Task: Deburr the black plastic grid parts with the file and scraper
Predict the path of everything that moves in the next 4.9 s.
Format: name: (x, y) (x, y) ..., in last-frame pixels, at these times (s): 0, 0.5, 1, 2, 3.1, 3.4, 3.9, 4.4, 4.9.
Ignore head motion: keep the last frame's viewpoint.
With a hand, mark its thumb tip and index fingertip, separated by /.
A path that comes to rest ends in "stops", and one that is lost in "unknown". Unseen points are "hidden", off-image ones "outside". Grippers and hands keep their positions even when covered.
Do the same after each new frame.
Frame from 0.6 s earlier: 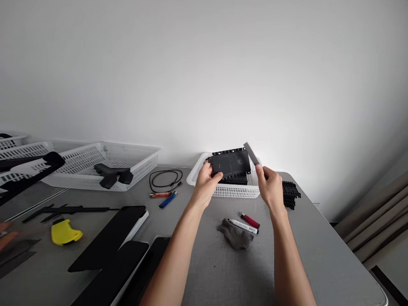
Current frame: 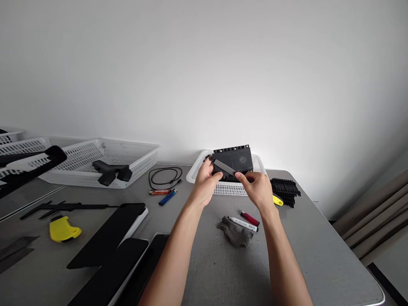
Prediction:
black plastic grid part: (232, 161) (228, 161) (229, 163) (229, 206) (249, 198) (243, 189) (260, 162) (249, 173) (238, 171)
metal file with black and yellow handle: (247, 180) (253, 182) (257, 182) (276, 204) (272, 231) (271, 214) (271, 178) (261, 182) (264, 177)
left hand: (226, 172)/(226, 155) (223, 172)/(222, 155) (222, 172)/(221, 158) (224, 210)/(220, 202) (247, 211)/(236, 203) (238, 194)/(229, 186) (265, 184)/(265, 175) (252, 174)/(244, 151) (238, 174)/(225, 164)
right hand: (237, 171)/(246, 188) (240, 173)/(252, 187) (244, 174)/(257, 187) (266, 195)/(278, 208) (257, 214)/(267, 216) (260, 195)/(266, 203) (267, 154)/(263, 168) (255, 166)/(252, 178) (261, 167)/(259, 183)

